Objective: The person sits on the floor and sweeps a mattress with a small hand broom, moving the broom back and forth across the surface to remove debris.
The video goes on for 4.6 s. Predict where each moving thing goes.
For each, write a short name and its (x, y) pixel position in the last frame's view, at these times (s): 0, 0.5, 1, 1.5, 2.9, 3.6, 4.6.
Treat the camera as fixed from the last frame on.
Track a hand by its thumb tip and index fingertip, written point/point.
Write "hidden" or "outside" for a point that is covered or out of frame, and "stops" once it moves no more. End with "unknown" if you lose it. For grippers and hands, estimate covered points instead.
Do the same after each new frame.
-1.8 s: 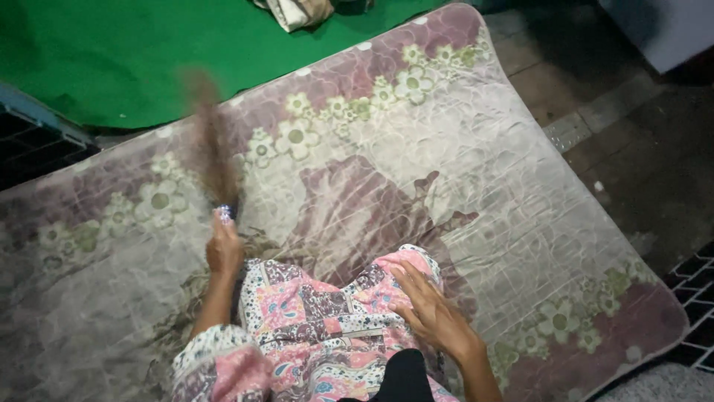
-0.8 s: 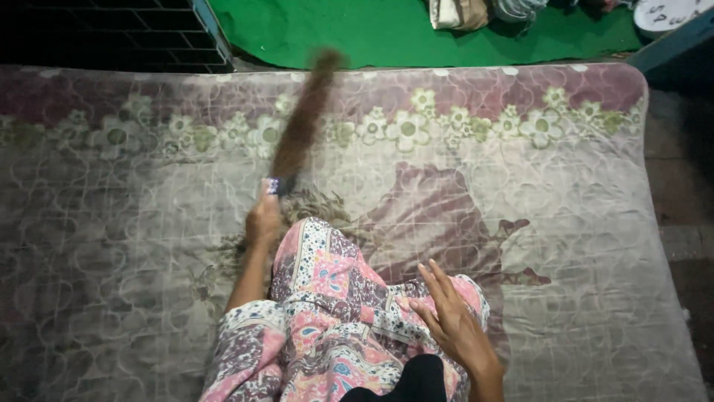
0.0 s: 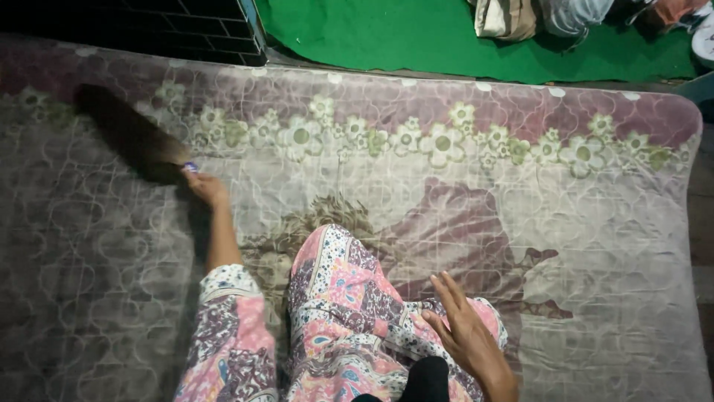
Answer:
small brown hand broom: (141, 137) (311, 118) (391, 136) (394, 113) (645, 332) (544, 238) (163, 165)
left hand: (200, 170)/(180, 156) (300, 193)/(285, 177) (356, 198)/(354, 186) (386, 175)/(381, 158) (561, 281)/(590, 281) (468, 228)/(481, 211) (233, 224)/(218, 215)
right hand: (424, 316)/(431, 277) (425, 315)/(433, 277) (451, 332)/(462, 296) (507, 343)/(552, 316) (585, 356)/(622, 345) (575, 348)/(609, 332) (491, 341)/(519, 304)

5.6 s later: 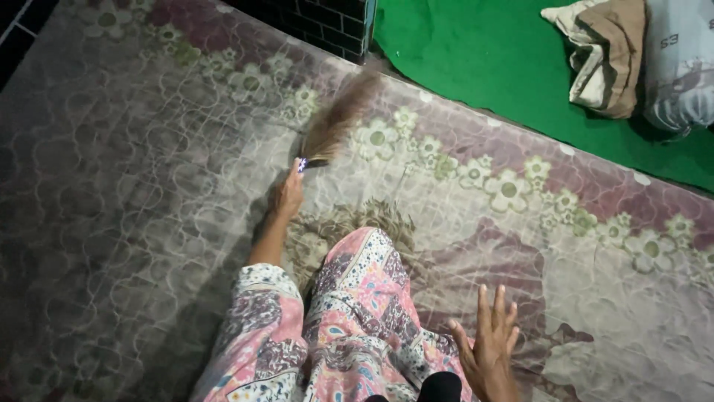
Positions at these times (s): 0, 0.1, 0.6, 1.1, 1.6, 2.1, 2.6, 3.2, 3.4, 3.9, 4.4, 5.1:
small brown hand broom: (331, 125) (313, 100) (303, 86) (320, 108) (406, 145) (419, 159) (399, 112) (491, 136) (572, 273) (617, 249) (670, 251) outside
left hand: (297, 175)/(293, 158) (277, 164)/(272, 145) (262, 134)/(258, 118) (272, 153)/(271, 138) (361, 185)/(361, 172) (384, 211)/(381, 214) (390, 166)/(385, 164) (467, 193)/(466, 175) (487, 254)/(505, 249) (536, 252)/(551, 243) (581, 270)/(597, 258) (590, 328)/(607, 334)
right hand: (454, 323)/(482, 288) (451, 319)/(478, 284) (443, 301)/(466, 267) (443, 305)/(466, 271) (448, 318)/(474, 283) (460, 338)/(489, 304) (477, 351)/(510, 321) (505, 376)/(536, 354) (516, 382)/(550, 361) outside/(576, 397) outside outside

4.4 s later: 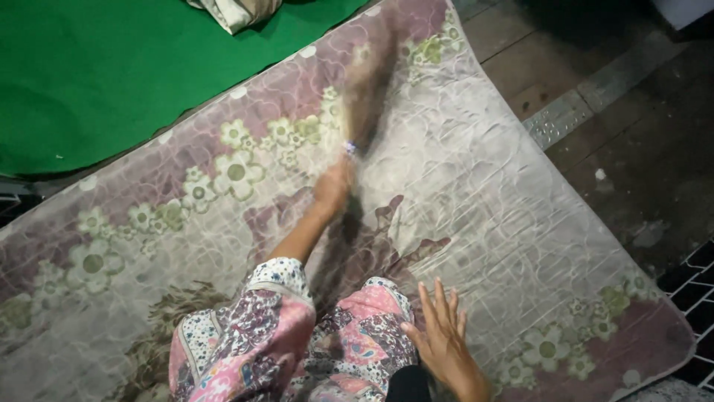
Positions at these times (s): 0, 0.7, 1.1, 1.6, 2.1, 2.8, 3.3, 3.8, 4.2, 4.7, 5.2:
small brown hand broom: (366, 92) (478, 199) (353, 88) (225, 125) (17, 305) outside outside outside outside (76, 281) (51, 287)
left hand: (344, 168)/(343, 148) (401, 190)/(412, 182) (321, 162)/(317, 140) (229, 205)/(216, 189) (123, 298)/(99, 299) (103, 386)/(97, 389) outside outside outside (95, 365)/(78, 356) (38, 366)/(33, 350)
right hand: (405, 325)/(421, 286) (413, 312)/(429, 274) (411, 319)/(426, 281) (389, 333)/(401, 289) (343, 358)/(349, 308) (278, 387)/(274, 332) (255, 381)/(249, 330) (251, 370)/(243, 322) (237, 378)/(232, 326) (243, 381)/(237, 328) (239, 388)/(235, 335)

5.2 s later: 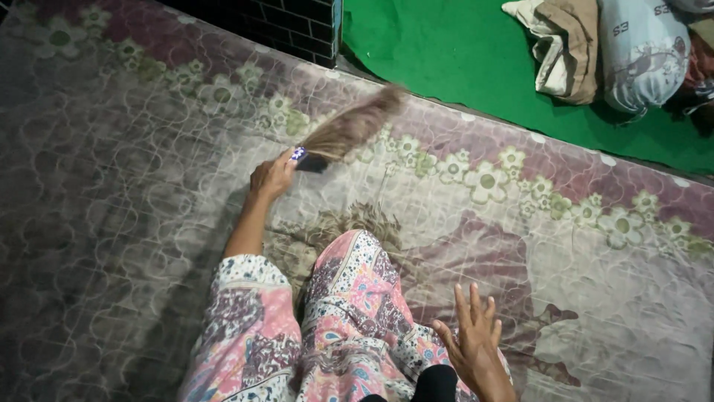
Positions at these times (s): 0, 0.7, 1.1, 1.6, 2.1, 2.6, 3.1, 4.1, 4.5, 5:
small brown hand broom: (340, 131) (478, 200) (449, 149) (541, 231) (577, 224) (625, 390) (608, 296) (493, 242) (385, 126) (225, 154)
left hand: (289, 164)/(288, 150) (412, 233)/(415, 216) (413, 193)/(410, 180) (479, 228)/(485, 216) (514, 226)/(520, 210) (563, 313)/(592, 323) (536, 249)/(556, 246) (418, 241)/(428, 228) (364, 193)/(360, 177) (258, 220)/(243, 207)
right hand: (437, 323)/(457, 287) (455, 346)/(479, 311) (492, 377)/(519, 347) (518, 395)/(549, 373) outside/(576, 394) outside/(585, 396) outside/(586, 393) (504, 378)/(533, 351) (476, 372)/(504, 341) (463, 358)/(487, 322)

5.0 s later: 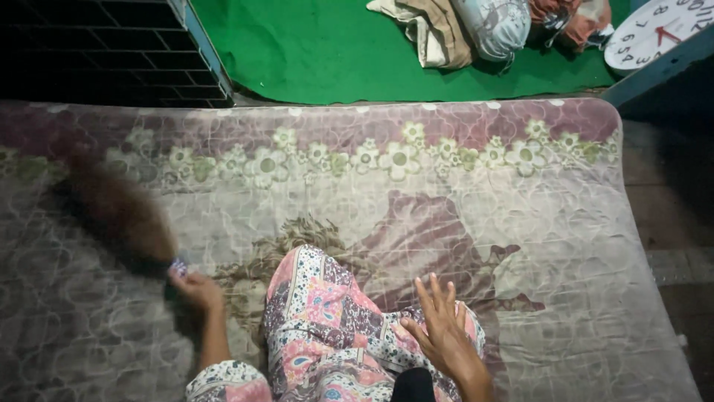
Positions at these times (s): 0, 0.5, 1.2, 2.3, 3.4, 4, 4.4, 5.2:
small brown hand broom: (128, 220) (274, 167) (125, 170) (282, 137) (505, 293) (572, 335) (615, 238) (452, 137)
left hand: (188, 271)/(168, 264) (244, 230)/(236, 217) (165, 221)/(151, 213) (287, 207)/(281, 194) (428, 247)/(458, 245) (498, 284)/(527, 287) (542, 241)/(554, 228) (412, 176)/(408, 165)
right hand: (404, 321)/(416, 280) (404, 318)/(416, 278) (400, 301)/(412, 264) (416, 317)/(433, 277) (485, 340)/(506, 312) (517, 343)/(539, 320) (520, 347)/(544, 326) (510, 335)/(529, 311)

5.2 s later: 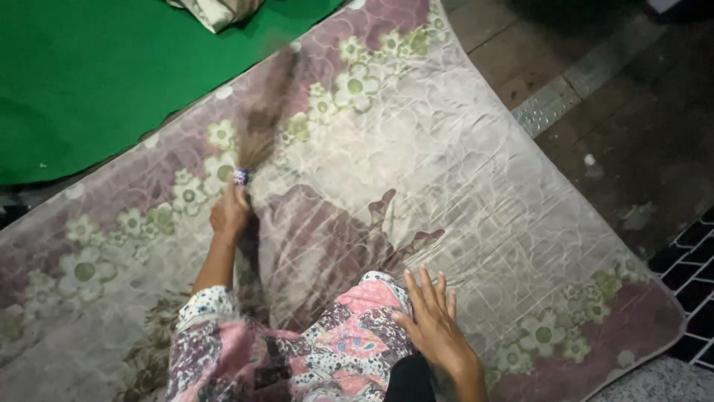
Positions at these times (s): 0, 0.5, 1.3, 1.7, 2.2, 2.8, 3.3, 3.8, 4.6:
small brown hand broom: (261, 119) (301, 229) outside (88, 284) outside outside outside outside (93, 235)
left hand: (245, 188)/(236, 177) (232, 278)/(231, 270) outside (136, 322)/(136, 319) outside outside outside outside (158, 279)/(148, 275)
right hand: (395, 314)/(407, 274) (356, 334)/(364, 287) (303, 376)/(295, 328) (267, 392)/(258, 339) (262, 378)/(253, 328) (261, 363)/(252, 317) (269, 364)/(253, 321) (268, 381)/(258, 332) (326, 378)/(325, 330)

